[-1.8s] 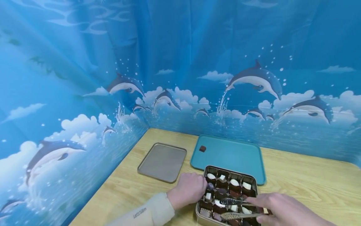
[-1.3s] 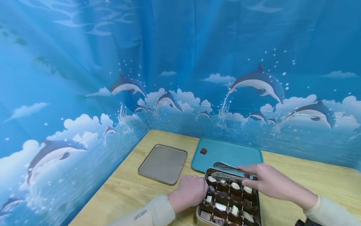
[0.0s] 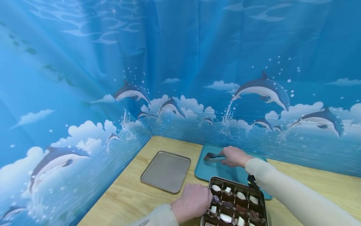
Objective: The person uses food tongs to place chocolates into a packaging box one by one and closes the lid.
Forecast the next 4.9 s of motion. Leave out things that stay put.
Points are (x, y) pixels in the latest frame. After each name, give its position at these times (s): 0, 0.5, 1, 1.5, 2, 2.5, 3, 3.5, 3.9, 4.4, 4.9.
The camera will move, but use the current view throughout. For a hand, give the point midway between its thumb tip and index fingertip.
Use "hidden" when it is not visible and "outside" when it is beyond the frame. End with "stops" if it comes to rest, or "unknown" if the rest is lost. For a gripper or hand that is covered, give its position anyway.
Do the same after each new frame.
metal food tongs: (218, 158) (219, 157) (228, 163) (241, 196) (234, 219) (246, 194) (267, 178) (261, 181) stops
square brown chocolate: (208, 158) (209, 159) (214, 164) (221, 195) (213, 219) outside stops
left hand: (206, 200) (206, 200) (206, 198) (206, 196) (206, 196) (207, 197) (206, 197) (207, 197) (202, 184) (179, 184) (179, 181)
right hand: (220, 160) (222, 159) (233, 164) (248, 198) (239, 221) (251, 198) (269, 182) (264, 184) (263, 184) (270, 183) (271, 187)

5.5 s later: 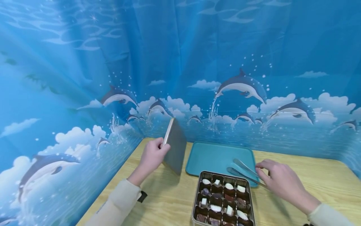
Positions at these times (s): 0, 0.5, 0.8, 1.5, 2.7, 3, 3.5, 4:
square metal box lid: (175, 146) (211, 162) (222, 177) (225, 198) stops
left hand: (165, 150) (186, 160) (199, 172) (194, 205) (204, 174) (205, 173) stops
right hand: (254, 169) (242, 155) (244, 162) (242, 177) stops

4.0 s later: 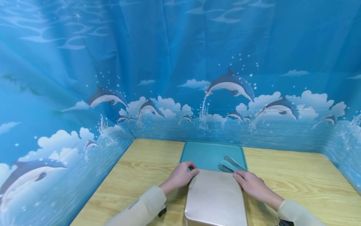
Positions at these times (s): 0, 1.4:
left hand: (198, 171) (184, 216)
right hand: (232, 176) outside

